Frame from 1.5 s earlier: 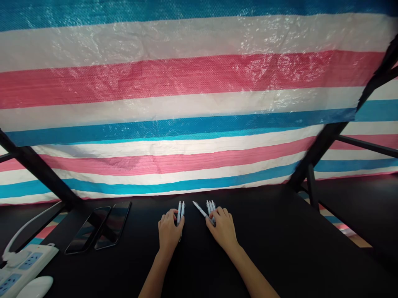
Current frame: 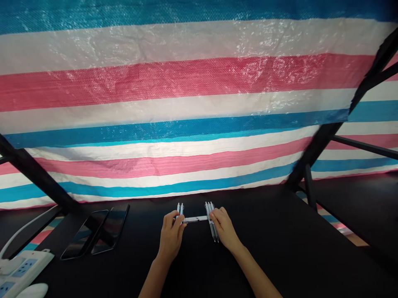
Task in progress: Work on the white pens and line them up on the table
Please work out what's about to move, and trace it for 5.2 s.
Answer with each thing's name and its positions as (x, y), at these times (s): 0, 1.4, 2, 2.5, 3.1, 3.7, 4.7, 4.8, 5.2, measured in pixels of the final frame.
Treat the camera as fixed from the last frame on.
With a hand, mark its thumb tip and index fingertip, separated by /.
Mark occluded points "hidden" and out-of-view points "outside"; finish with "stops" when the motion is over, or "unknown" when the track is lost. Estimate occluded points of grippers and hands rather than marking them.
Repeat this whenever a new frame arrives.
left hand: (182, 222)/(185, 218) (179, 218)/(183, 218) (179, 217)/(183, 219) (180, 214)/(180, 230) (175, 212)/(175, 230) (170, 212)/(169, 229) (179, 215)/(178, 232) (180, 215)/(178, 231) (182, 217)/(183, 228)
right hand: (211, 212)/(211, 224) (209, 220)/(209, 216) (211, 218)/(209, 218) (210, 217)/(208, 218) (215, 212)/(212, 212) (223, 206)/(219, 208) (214, 212)/(211, 214) stops

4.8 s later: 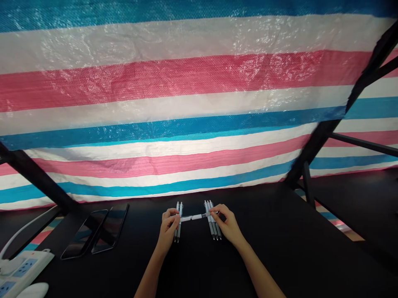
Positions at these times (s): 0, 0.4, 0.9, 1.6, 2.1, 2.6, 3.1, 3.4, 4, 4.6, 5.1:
white pen with grey grip: (196, 217) (197, 216) (198, 216) (198, 214) (198, 215) (198, 216) (198, 216) (199, 217) (198, 216) (196, 219) (189, 224)
left hand: (179, 214)/(177, 230) (181, 215)/(183, 226) (183, 218)/(185, 214) (184, 218)/(184, 215) (184, 217)/(184, 214) (183, 217)/(184, 215) (183, 217)/(183, 214) (182, 217)/(184, 214) (183, 216)/(183, 211) (182, 213)/(177, 205) (181, 212)/(174, 201)
right hand: (212, 211)/(209, 212) (212, 211)/(209, 212) (214, 209)/(213, 217) (212, 214)/(209, 208) (211, 212)/(211, 219) (213, 211)/(212, 222) (211, 213)/(213, 227) (213, 210)/(220, 230) (213, 209)/(219, 228) (208, 212)/(215, 230) (193, 238)/(206, 245)

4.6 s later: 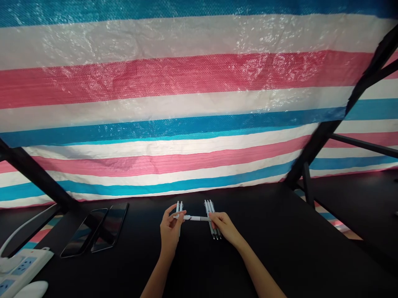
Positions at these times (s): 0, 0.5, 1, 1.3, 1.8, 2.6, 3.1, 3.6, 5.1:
white pen with grey grip: (197, 219) (189, 224) (186, 233) (179, 233) (178, 233) (167, 224) (174, 220) stops
white pen with grey grip: (213, 219) (213, 219) (213, 219) (213, 219) (213, 219) (213, 219) (213, 219) (213, 219) (199, 218)
left hand: (183, 212)/(177, 204) (181, 211)/(174, 200) (182, 212)/(183, 203) (179, 210)/(180, 202) (177, 209)/(178, 202) (161, 210)/(160, 210) (176, 214)/(173, 203) (176, 214)/(176, 206) (186, 219)/(189, 212)
right hand: (209, 211)/(215, 230) (193, 237)/(206, 244) (221, 202)/(220, 216) (233, 197)/(233, 208) (236, 198)/(238, 207) (236, 198)/(237, 207) (234, 198)/(235, 208) (210, 217)/(213, 223) (210, 211)/(208, 221)

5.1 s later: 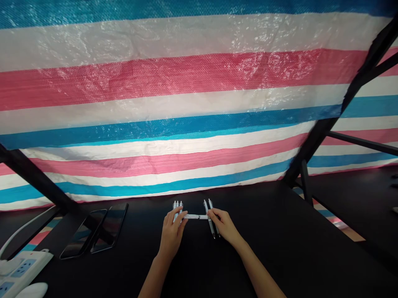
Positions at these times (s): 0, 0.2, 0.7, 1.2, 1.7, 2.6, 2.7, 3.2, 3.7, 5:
white pen with grey grip: (198, 217) (201, 218) (200, 221) (199, 217) (199, 219) (197, 216) (197, 216) (190, 213) (186, 211) (197, 214)
left hand: (185, 218)/(188, 212) (187, 219)/(191, 213) (184, 220)/(188, 223) (182, 218)/(186, 218) (182, 218)/(186, 217) (179, 215)/(182, 220) (180, 214)/(183, 223) (171, 209)/(170, 228) (168, 208)/(166, 226) (181, 213)/(181, 226)
right hand: (208, 210)/(207, 220) (211, 208)/(209, 213) (210, 211)/(212, 210) (213, 207)/(209, 201) (209, 210)/(203, 210) (209, 212)/(207, 214) (209, 212)/(207, 213) (215, 206)/(212, 209) (219, 203)/(216, 205) (211, 208)/(208, 212)

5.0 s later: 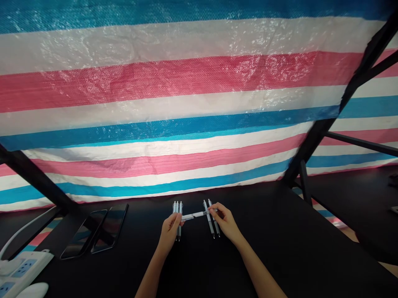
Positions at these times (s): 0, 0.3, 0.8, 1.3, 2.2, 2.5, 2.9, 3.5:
left hand: (180, 213)/(181, 226) (182, 214)/(184, 226) (183, 216)/(186, 213) (182, 215)/(184, 212) (182, 215)/(183, 212) (181, 214)/(182, 212) (183, 217)/(186, 214) (183, 214)/(182, 207)
right hand: (210, 208)/(208, 212) (210, 208)/(208, 212) (210, 208)/(210, 215) (209, 211)/(207, 207) (212, 207)/(212, 218) (210, 210)/(211, 217) (211, 207)/(220, 223) (210, 207)/(217, 227)

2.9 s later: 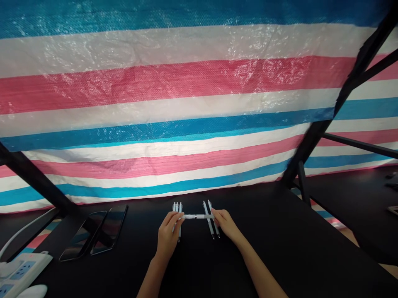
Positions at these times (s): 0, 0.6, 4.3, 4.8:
white pen with grey grip: (198, 216) (196, 215) (181, 231) (181, 228)
left hand: (182, 218)/(186, 215) (182, 215)/(181, 208) (182, 215)/(177, 201) (180, 213)/(173, 199)

